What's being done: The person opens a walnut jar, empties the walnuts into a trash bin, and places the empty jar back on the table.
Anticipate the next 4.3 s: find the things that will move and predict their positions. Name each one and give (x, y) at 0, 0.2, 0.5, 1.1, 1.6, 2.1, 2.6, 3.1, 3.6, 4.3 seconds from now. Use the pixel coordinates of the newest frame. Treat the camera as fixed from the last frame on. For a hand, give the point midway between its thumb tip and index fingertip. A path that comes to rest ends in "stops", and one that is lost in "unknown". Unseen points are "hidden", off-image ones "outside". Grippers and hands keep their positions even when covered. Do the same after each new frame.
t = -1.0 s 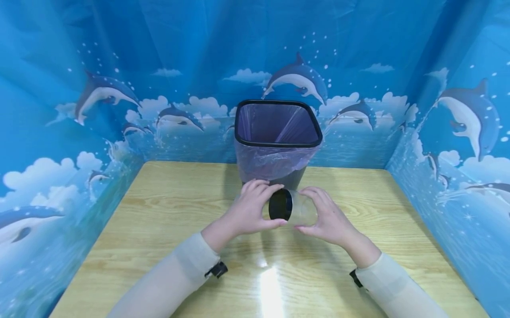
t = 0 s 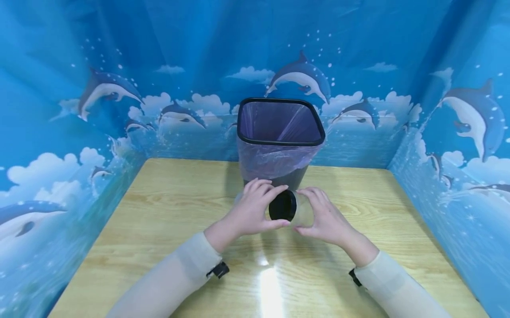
clear plastic jar with black lid: (291, 208) (291, 208) (293, 209) (297, 206) (304, 207) (309, 204) (310, 204) (310, 204) (314, 206) (316, 208)
left hand: (287, 205) (288, 205) (289, 205) (282, 203) (275, 201) (268, 200) (257, 198) (246, 194) (238, 190) (233, 187)
right hand: (296, 210) (296, 211) (297, 211) (302, 209) (309, 209) (313, 206) (314, 205) (315, 205) (318, 206) (316, 209)

